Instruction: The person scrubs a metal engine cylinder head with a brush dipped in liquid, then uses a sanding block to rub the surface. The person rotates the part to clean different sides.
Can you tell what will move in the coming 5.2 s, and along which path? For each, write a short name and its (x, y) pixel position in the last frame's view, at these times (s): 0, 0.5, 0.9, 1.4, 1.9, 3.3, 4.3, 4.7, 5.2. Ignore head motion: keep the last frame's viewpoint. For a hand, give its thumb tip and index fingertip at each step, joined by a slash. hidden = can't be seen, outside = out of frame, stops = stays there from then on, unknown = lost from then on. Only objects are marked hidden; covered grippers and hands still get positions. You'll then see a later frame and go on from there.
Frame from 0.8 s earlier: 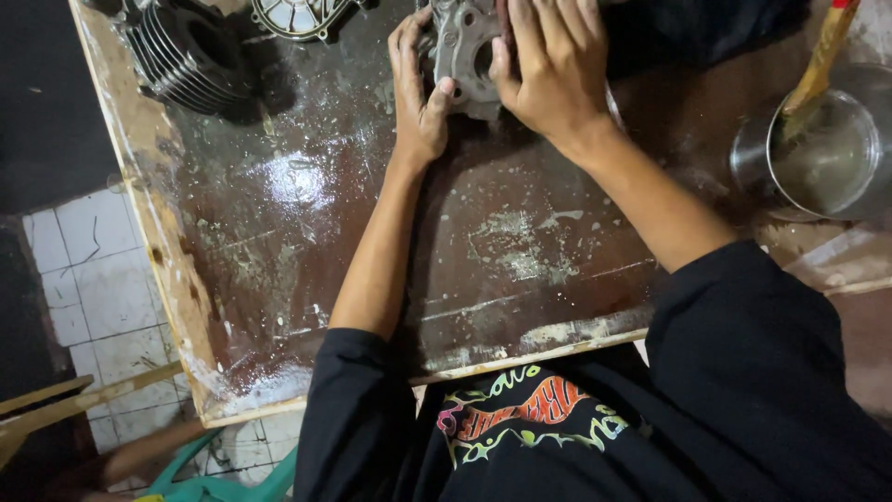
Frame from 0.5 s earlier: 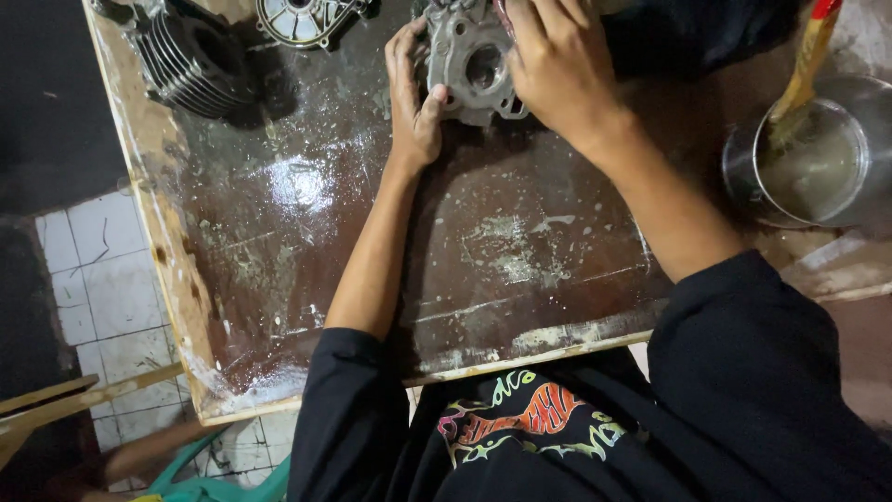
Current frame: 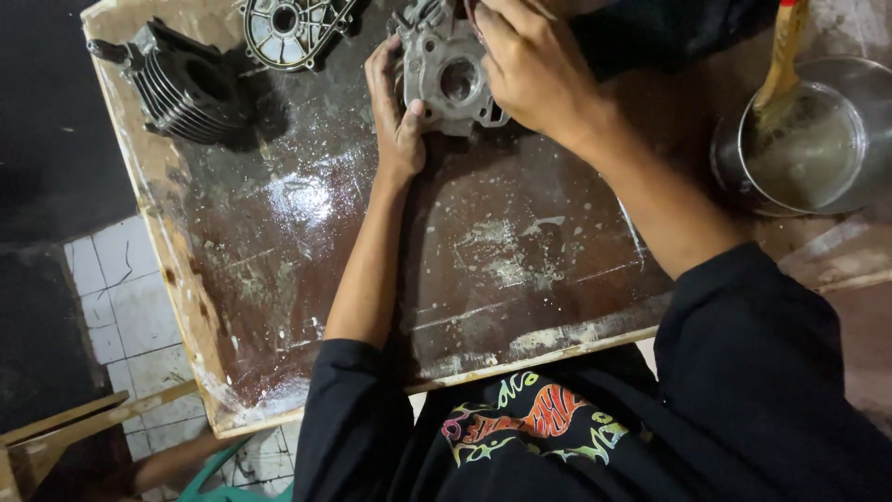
gray metal cylinder head: (453, 70) (445, 70) (430, 70) (426, 63) (464, 58) (477, 57) stops
reddish-brown and white sanding block: (474, 21) (460, 58) (447, 74) (439, 76) (468, 114) (491, 120) (467, 100) (463, 101) (481, 109)
left hand: (418, 104)/(395, 39) (410, 98)/(392, 36) (406, 98)/(388, 34) (402, 97)/(387, 26) (416, 88)/(395, 36) (467, 99)/(396, 32) (451, 93)/(415, 36) stops
right hand: (497, 28)/(488, 22) (483, 50)/(468, 38) (460, 62)/(455, 67) (450, 76)/(432, 72) (470, 119)/(459, 112) (486, 117)/(484, 101) (447, 98)/(463, 108) (444, 100)/(461, 109) (454, 103)/(470, 114)

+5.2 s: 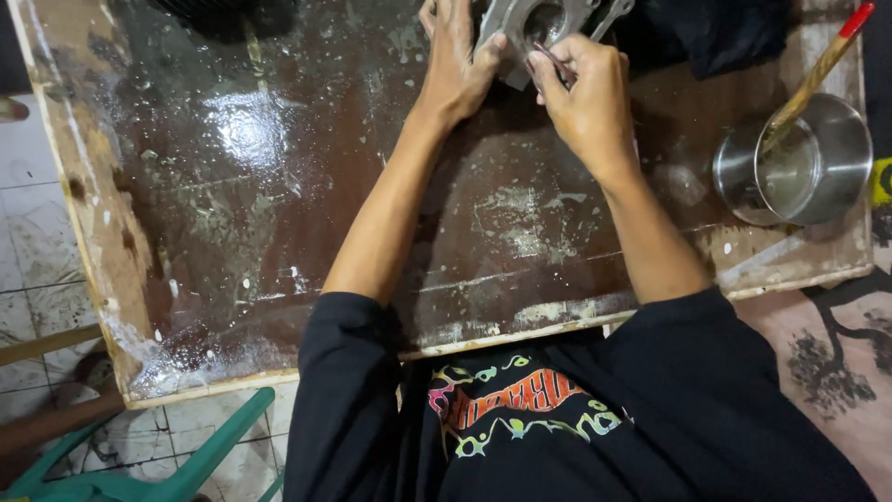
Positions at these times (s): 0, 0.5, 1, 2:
reddish-brown and white sanding block: (555, 64) (542, 48) (534, 36) (574, 45)
left hand: (506, 44)/outside (506, 46)/outside (501, 45)/outside (527, 66)/outside
right hand: (530, 49)/(539, 67) (518, 34)/(528, 54) (513, 35)/(534, 45) (580, 54)/(587, 62)

